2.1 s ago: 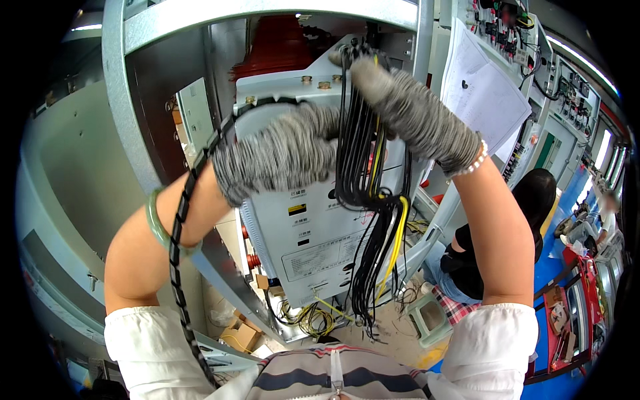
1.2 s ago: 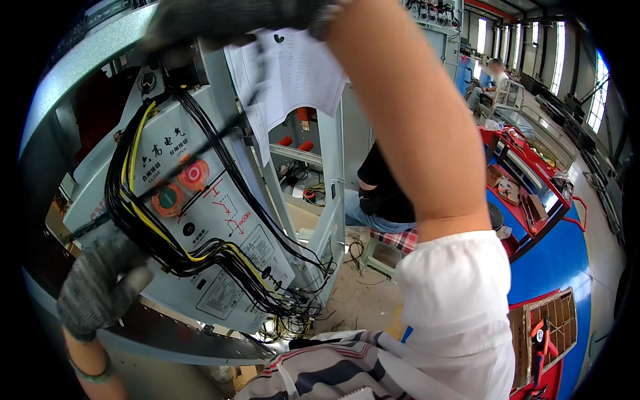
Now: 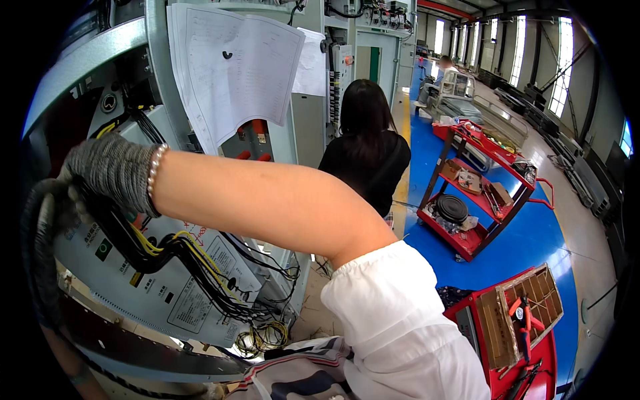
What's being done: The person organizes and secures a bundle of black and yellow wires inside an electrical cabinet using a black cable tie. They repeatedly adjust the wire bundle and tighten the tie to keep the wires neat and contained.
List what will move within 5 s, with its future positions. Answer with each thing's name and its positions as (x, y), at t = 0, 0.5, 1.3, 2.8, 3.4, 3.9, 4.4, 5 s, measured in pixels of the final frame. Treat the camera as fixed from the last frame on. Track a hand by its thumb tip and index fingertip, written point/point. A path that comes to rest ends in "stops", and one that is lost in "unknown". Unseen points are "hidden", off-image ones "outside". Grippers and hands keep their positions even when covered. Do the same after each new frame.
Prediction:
black and yellow wire bundle: (140, 250) (129, 261) (107, 250) (121, 257) (98, 222) (109, 248) (110, 255) (110, 255)
black spiral cable wrap: (42, 270) (54, 287) (85, 153) hidden hidden (38, 280) (42, 253) hidden
left hand: (44, 205)/(51, 191) (73, 230)/(70, 198) (65, 151)/(71, 127) unknown
right hand: (58, 181)/(65, 196) (78, 150)/(100, 175) unknown

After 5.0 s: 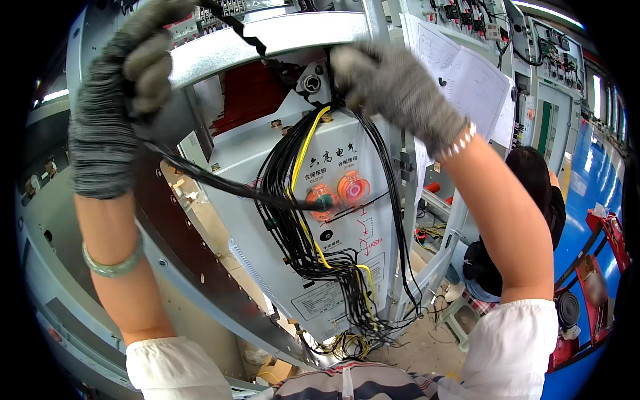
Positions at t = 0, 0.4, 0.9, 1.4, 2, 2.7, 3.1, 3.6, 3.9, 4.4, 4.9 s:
black and yellow wire bundle: (295, 230) (290, 236) (313, 243) (291, 213) (287, 228) (276, 231) (291, 229) (284, 241) (312, 230) (331, 217) (301, 217)
black spiral cable wrap: (155, 145) (131, 112) (209, 214) (210, 214) (219, 224) (450, 39) (354, 212) (237, 195) (233, 209) (335, 261) (324, 133)
left hand: (138, 32)/(184, 11) (122, 108)/(124, 95) (284, 129)/(286, 108) (279, 127)/(288, 117) (298, 118)/(310, 111) (300, 134)/(301, 112) (291, 98)/(292, 84) (264, 103)/(271, 107) (259, 114)/(268, 107) (280, 145)/(295, 124) (285, 141)/(293, 104)
right hand: (334, 62)/(346, 81) (269, 146)/(275, 173) (263, 151)/(253, 165) (271, 72)/(261, 115) (275, 152)/(301, 145) (378, 30)/(372, 44) (299, 91)/(301, 63) (271, 133)/(259, 157) (258, 107)/(260, 127) (273, 51)/(304, 115) (316, 155)/(340, 135)

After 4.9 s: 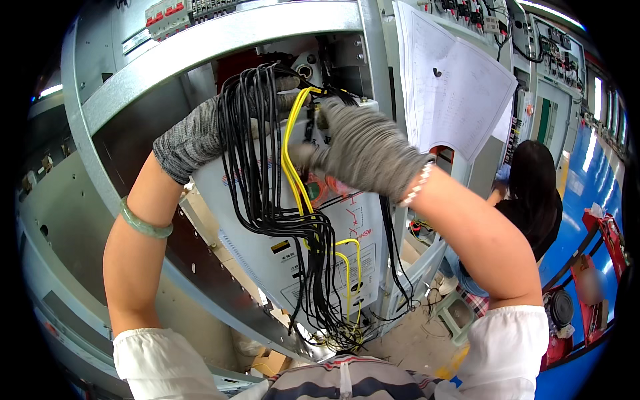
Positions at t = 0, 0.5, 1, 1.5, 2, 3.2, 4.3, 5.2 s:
black and yellow wire bundle: (285, 205) (291, 219) (297, 204) (286, 213) (282, 225) (302, 206) (282, 210) (277, 206)
black spiral cable wrap: (311, 120) (430, 134) (401, 126) (293, 179) (258, 135) (289, 259) (438, 135) (355, 65)
left hand: (270, 128)/(280, 91) (261, 134)/(273, 109) (304, 83)/(313, 61) (270, 106)/(273, 106) (267, 92)/(277, 96) (298, 163)/(316, 117) (261, 169)/(281, 128) (323, 110)/(304, 93)
right hand: (303, 142)/(328, 122) (370, 27)/(382, 47) (291, 37)/(324, 55) (296, 104)/(298, 153) (262, 114)/(252, 137) (320, 154)/(311, 111) (383, 24)/(378, 25) (397, 53)/(394, 50)

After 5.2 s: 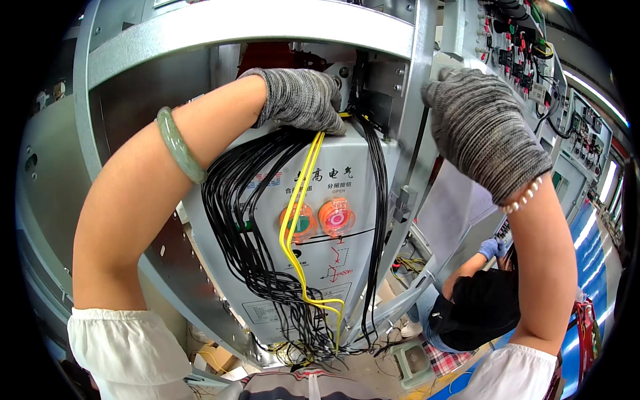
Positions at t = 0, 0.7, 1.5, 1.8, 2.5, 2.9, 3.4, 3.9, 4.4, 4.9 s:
black and yellow wire bundle: (262, 230) (250, 232) (251, 220) (266, 265) (246, 246) (238, 258) (236, 257) (239, 232) (242, 233) (243, 218)
black spiral cable wrap: (395, 97) (413, 164) (396, 221) (387, 218) (386, 218) (386, 223) (385, 229) (396, 215) (406, 200) (416, 185)
left hand: (344, 135)/(329, 108) (340, 130)/(335, 109) (351, 127)/(350, 106) (352, 188)/(352, 126) (281, 141)/(314, 100) (293, 165)/(301, 128) (291, 172)/(310, 113) (328, 133)/(333, 110) (340, 122)/(352, 116) (348, 122)/(350, 119)
right hand: (444, 100)/(441, 95) (362, 90)/(362, 80) (368, 114)/(366, 102) (349, 108)/(354, 100) (346, 110)/(351, 104) (337, 114)/(342, 107) (337, 109)/(336, 100) (372, 103)/(373, 96) (371, 105)/(375, 100) (376, 122)/(382, 112)

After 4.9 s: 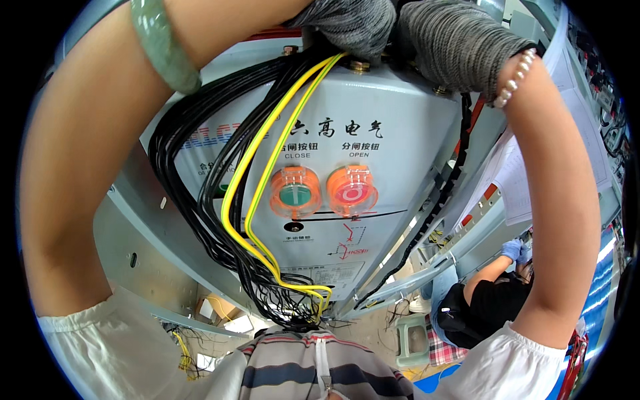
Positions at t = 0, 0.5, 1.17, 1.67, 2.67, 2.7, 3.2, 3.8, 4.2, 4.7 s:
black and yellow wire bundle: (215, 185) (202, 200) (203, 192) (170, 206) (168, 194) (166, 196) (195, 191) (181, 177) (214, 161) (185, 141)
black spiral cable wrap: (458, 160) (446, 161) (441, 154) (436, 152) (422, 186) (422, 187) (420, 205) (422, 193) (424, 207) (453, 178)
left hand: (367, 57)/(372, 55) (359, 61)/(342, 49) (312, 124)/(335, 45) (221, 118)/(276, 42) (286, 73)/(289, 39) (286, 73)/(286, 38) (317, 70)/(313, 50) (331, 62)/(321, 38) (333, 51)/(353, 37) (352, 45)/(369, 44)
right hand: (410, 61)/(419, 50) (412, 61)/(420, 47) (408, 46)/(407, 39) (412, 46)/(401, 38) (355, 55)/(357, 48) (356, 54)/(357, 47) (363, 50)/(366, 40) (362, 41)/(367, 37) (410, 59)/(407, 44) (410, 59)/(419, 60)

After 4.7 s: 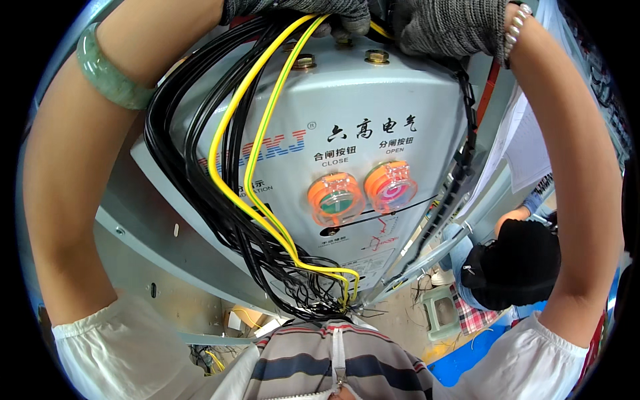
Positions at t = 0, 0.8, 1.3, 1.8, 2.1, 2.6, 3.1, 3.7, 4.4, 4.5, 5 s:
black and yellow wire bundle: (215, 165) (202, 162) (266, 154) (276, 150) (291, 141) (292, 153) (292, 153) (292, 153) (222, 151) (211, 143) (208, 156)
black spiral cable wrap: (466, 150) (436, 148) (411, 143) (393, 143) (387, 139) (388, 140) (374, 141) (394, 89) (343, 41) (330, 41) (130, 103)
left hand: (356, 35)/(366, 31) (358, 26)/(362, 28) (334, 14)/(334, 25) (335, 31)/(334, 24) (334, 27)/(329, 22) (385, 10)/(372, 21) (377, 17)/outside outside outside outside unknown
right hand: (408, 42)/(413, 41) (362, 41)/(386, 27) (365, 40)/(369, 21) (365, 45)/(374, 26) (364, 43)/(368, 27) (402, 19)/(412, 16) (377, 37)/(389, 35) (329, 17)/(333, 9) (212, 65)/(193, 53) (207, 64)/(199, 54) (207, 85)/(206, 68)

